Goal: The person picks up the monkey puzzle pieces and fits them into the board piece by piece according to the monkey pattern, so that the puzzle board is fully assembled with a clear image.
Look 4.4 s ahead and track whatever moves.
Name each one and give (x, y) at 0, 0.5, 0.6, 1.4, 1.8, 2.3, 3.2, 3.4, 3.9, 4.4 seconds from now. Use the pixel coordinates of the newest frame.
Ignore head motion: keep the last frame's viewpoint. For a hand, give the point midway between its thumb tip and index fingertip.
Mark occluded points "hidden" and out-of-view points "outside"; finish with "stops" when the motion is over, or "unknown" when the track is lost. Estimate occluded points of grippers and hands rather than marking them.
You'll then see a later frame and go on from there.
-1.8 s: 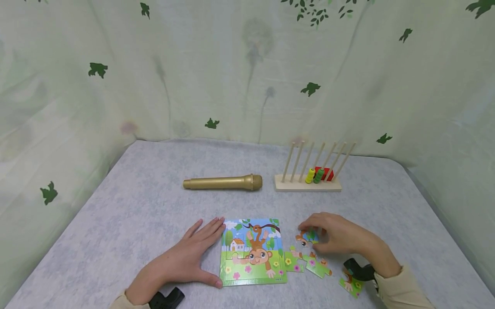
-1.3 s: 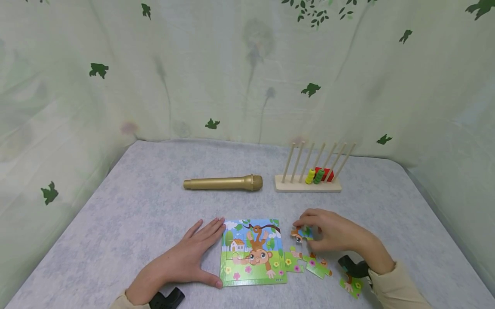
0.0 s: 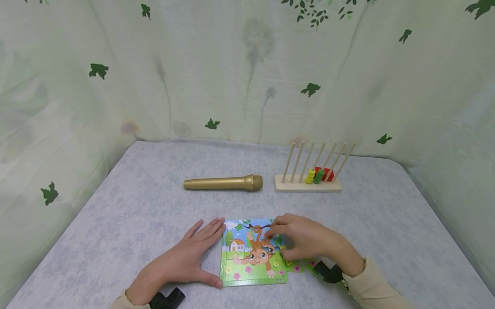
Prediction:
green corner puzzle piece with yellow and pink flowers: (294, 265) (294, 265) (294, 265) (294, 265) (294, 265) (294, 265) (293, 260) (294, 259) (295, 256) (294, 253)
right hand: (267, 244) (261, 250) (260, 251) (258, 252) (262, 250) (271, 248) (283, 259) (284, 258) (286, 255) (285, 252)

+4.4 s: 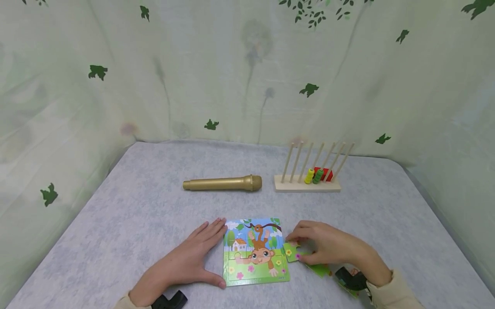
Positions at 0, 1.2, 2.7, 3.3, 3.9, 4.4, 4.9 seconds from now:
green corner puzzle piece with yellow and pink flowers: (293, 252) (291, 249) (259, 253) (245, 263) (240, 267) stops
right hand: (285, 251) (282, 249) (251, 254) (239, 263) (234, 267) (231, 271) (229, 268)

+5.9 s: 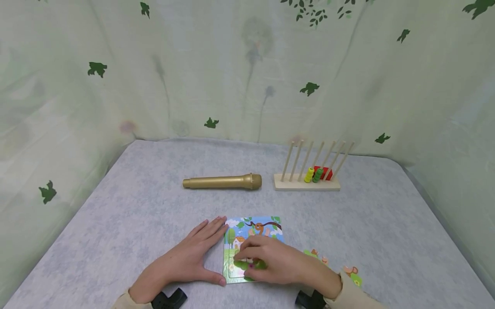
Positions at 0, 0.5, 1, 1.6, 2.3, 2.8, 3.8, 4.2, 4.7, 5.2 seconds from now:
green puzzle piece with pink flower and monkey chin: (315, 257) (315, 257) (315, 257) (315, 257) (315, 257) (317, 261) (314, 252) (314, 251) (311, 250) (305, 248)
right hand: (233, 266) (245, 259) (258, 257) (276, 254) (292, 254) (300, 258) (302, 252) (303, 252) (301, 251) (296, 248)

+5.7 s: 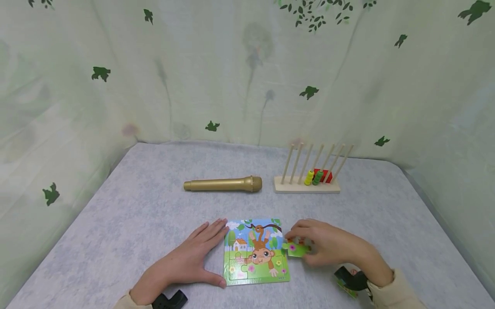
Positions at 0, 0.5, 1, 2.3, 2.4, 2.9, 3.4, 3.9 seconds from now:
green puzzle piece with pink flower and monkey chin: (296, 248) (283, 251) (276, 254) (257, 267) stops
right hand: (288, 247) (275, 252) (266, 254) (249, 268) (249, 268) (247, 270) stops

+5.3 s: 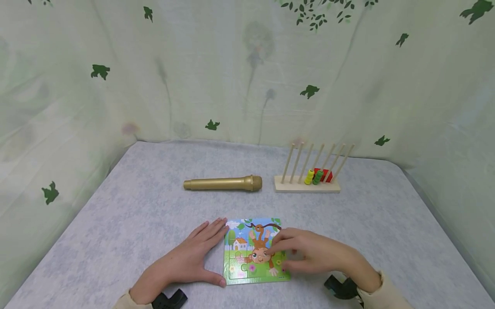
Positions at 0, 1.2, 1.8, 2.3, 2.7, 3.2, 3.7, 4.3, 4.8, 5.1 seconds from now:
green puzzle piece with monkey ear and hand: hidden (351, 285) (351, 285) (350, 279) (350, 276) (346, 269) (340, 263) (329, 257) (315, 253) (309, 253)
right hand: (268, 261) (302, 259) (319, 265) (327, 273) (328, 273) (327, 268) (323, 265) (315, 259) (299, 256) (294, 255)

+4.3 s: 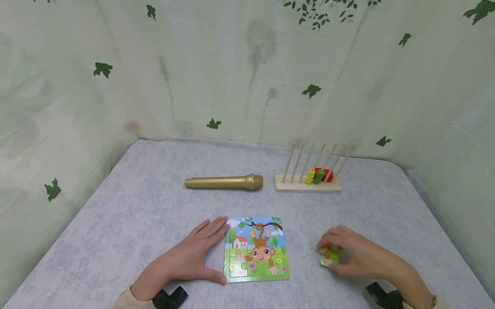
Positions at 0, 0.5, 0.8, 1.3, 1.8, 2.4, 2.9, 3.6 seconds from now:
green puzzle piece with monkey ear and hand: (329, 257) (315, 252) (309, 252) (298, 253) (287, 257) (276, 262) stops
right hand: (315, 258) (300, 255) (295, 254) (287, 256) (276, 259) (266, 265) (264, 267) (276, 257)

